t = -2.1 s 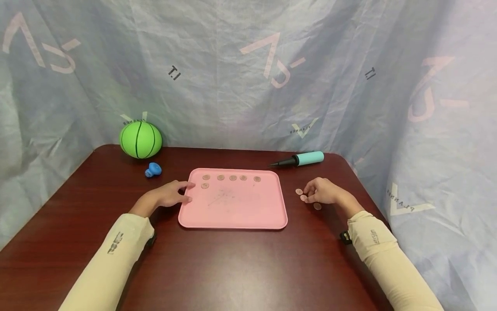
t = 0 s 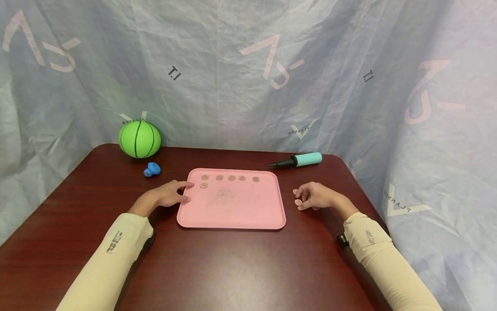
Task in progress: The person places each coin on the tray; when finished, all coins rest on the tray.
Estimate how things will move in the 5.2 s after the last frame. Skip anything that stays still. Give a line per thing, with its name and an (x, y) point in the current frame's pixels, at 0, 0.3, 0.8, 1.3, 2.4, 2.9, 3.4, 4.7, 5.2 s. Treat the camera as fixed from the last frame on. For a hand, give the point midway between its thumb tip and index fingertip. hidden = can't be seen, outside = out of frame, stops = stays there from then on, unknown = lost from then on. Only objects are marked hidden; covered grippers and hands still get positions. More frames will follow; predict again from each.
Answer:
silver coin: (298, 202) (299, 203) (299, 201) (299, 203) (263, 182) (238, 181) (222, 182) (218, 185) (217, 186)
right hand: (301, 204) (301, 204) (301, 204) (302, 207) (265, 184) (242, 182) (226, 183) (221, 188) (222, 187)

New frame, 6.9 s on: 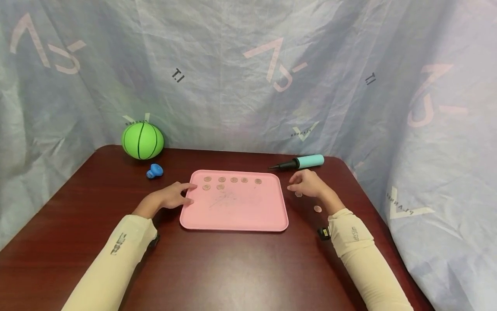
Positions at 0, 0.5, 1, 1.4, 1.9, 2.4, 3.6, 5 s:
silver coin: (298, 194) (298, 193) (298, 195) (296, 194) (296, 194) (296, 194) (270, 183) (236, 187)
right hand: (292, 186) (301, 193) (300, 195) (297, 194) (298, 197) (297, 197) (272, 184) (238, 191)

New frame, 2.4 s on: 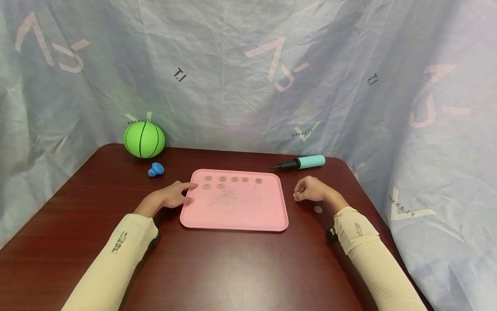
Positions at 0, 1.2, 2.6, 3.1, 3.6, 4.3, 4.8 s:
silver coin: (297, 194) (271, 183) (236, 186) stops
right hand: (298, 197) (272, 184) (238, 190) (236, 188) (237, 188) (255, 183) (283, 189)

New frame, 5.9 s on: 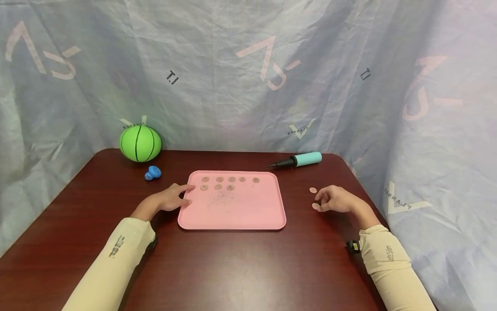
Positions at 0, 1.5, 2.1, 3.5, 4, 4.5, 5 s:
silver coin: (315, 206) (315, 206) (311, 206) (266, 186) (253, 185) (243, 186) (244, 187)
right hand: (319, 205) (317, 210) (314, 209) (269, 188) (255, 186) (246, 188) (246, 189)

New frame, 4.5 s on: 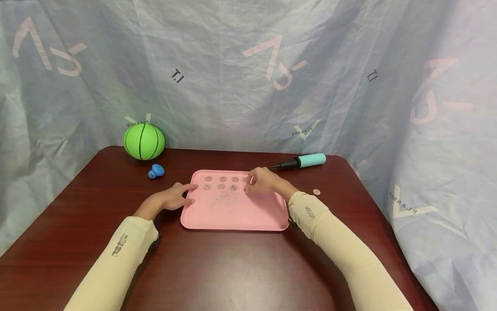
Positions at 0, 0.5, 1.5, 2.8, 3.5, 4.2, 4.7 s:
right hand: (250, 188) (250, 189) (249, 189) (292, 185) (318, 191) stops

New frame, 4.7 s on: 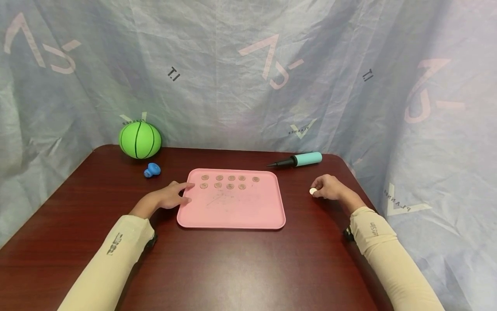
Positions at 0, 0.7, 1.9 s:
silver coin: (313, 191) (311, 193) (260, 182)
right hand: (315, 192) (313, 194) (264, 184)

